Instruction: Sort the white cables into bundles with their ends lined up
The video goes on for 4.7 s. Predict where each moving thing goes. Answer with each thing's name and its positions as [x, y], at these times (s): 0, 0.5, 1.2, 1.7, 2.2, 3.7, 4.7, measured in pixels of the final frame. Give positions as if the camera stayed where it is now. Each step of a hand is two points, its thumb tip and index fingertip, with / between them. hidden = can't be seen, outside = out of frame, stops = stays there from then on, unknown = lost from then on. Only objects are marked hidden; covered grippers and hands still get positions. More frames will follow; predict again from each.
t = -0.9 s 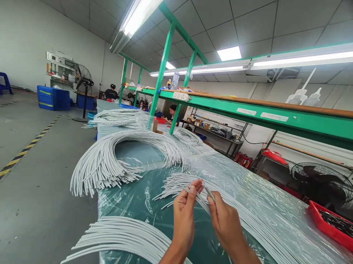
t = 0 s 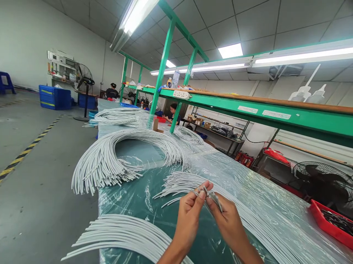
small bunch of white cables: [212, 205] [213, 213] [205, 207] [206, 217] [214, 238] [188, 225] [189, 228]
left hand: [205, 190]/[208, 181] [206, 190]/[209, 179] [211, 206]/[214, 192] [197, 187]/[206, 200] [205, 193]/[205, 203] [189, 202]/[201, 223] [192, 205]/[203, 225]
right hand: [207, 198]/[201, 201] [206, 201]/[198, 192] [202, 201]/[198, 199] [200, 223]/[198, 201] [206, 196]/[199, 173] [185, 194]/[181, 196] [187, 195]/[186, 193]

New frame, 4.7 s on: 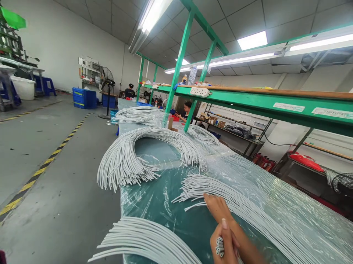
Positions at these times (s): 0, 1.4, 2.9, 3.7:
small bunch of white cables: [221, 246] outside outside outside
pair of white cables: [203, 204] [243, 222] [244, 220] [293, 211]
left hand: [223, 218]/[236, 244] [239, 214]/[234, 204] [235, 210]/[245, 215] [234, 197]/[236, 203]
right hand: [206, 199]/[205, 197] [249, 213]/[234, 205] [245, 223]/[232, 213] [321, 202]/[330, 212]

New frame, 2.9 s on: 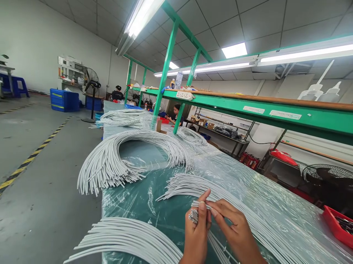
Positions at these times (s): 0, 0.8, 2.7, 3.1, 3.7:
small bunch of white cables: [217, 246] [253, 263] hidden outside [217, 241]
pair of white cables: [212, 208] [254, 197] hidden outside [218, 218]
left hand: [204, 200]/[215, 204] [203, 188]/[207, 194] unknown
right hand: [213, 210]/[204, 204] [280, 189]/[286, 197] unknown

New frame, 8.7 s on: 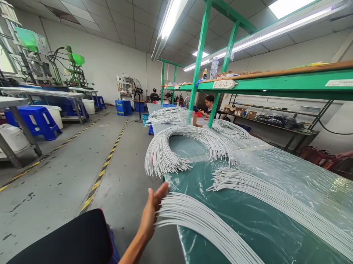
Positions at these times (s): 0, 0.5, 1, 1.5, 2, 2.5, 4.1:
thick curved bundle of white cables: [204, 221] [202, 218] [198, 218] [191, 216] [189, 214] [182, 217] [185, 220]
left hand: [152, 187]/[168, 181] [160, 180]/[173, 183] [148, 196]/[164, 191] [161, 195]/[164, 188] [164, 197]/[168, 190] [166, 200]/[167, 187] [164, 209]/[165, 201]

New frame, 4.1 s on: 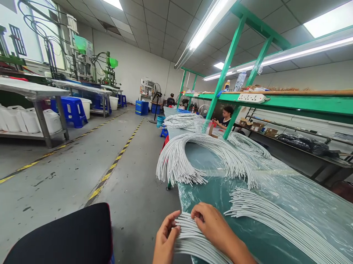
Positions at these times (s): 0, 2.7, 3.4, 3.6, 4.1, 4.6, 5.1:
left hand: [179, 224]/[179, 214] [170, 198]/[177, 191] [193, 213]/[196, 202] [174, 202]/[186, 197] [177, 221]/[181, 209] [180, 211]/[184, 207] [180, 214]/[188, 206]
right hand: [199, 218]/[192, 221] [195, 209]/[193, 204] [206, 241]/[204, 227] unknown

